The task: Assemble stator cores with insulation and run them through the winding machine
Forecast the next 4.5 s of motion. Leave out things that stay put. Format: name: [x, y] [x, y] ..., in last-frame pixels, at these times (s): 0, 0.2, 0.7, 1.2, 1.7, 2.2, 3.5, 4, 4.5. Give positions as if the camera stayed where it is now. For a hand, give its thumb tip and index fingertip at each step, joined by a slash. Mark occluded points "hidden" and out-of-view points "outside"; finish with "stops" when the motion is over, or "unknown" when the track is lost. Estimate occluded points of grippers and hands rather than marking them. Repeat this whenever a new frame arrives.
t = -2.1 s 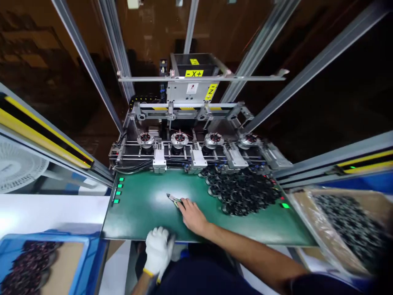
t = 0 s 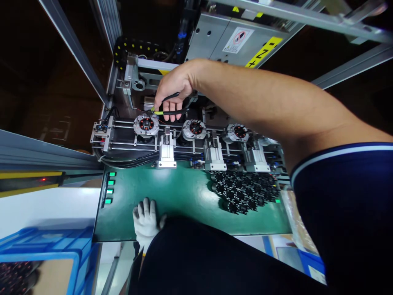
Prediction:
black and yellow-green wire cutters: [165, 111] [163, 110] [157, 113] [155, 116] [226, 115] [221, 118] [279, 114] [273, 122] [279, 120]
right hand: [153, 109]/[167, 118] [154, 110]/[162, 116] [145, 113]/[158, 118] [147, 115]/[156, 121] [214, 113]/[218, 122] [207, 117]/[213, 123] [274, 116]/[258, 121] [262, 120]/[264, 128] [270, 120]/[267, 124]

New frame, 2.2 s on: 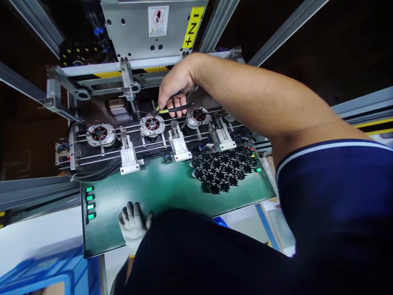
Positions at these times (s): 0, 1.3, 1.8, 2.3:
black and yellow-green wire cutters: [171, 109] [204, 95] [220, 99] [221, 97]
right hand: [158, 111]/[166, 116] [201, 97]/[195, 105] [212, 100]/[217, 106] [215, 99]/[215, 103]

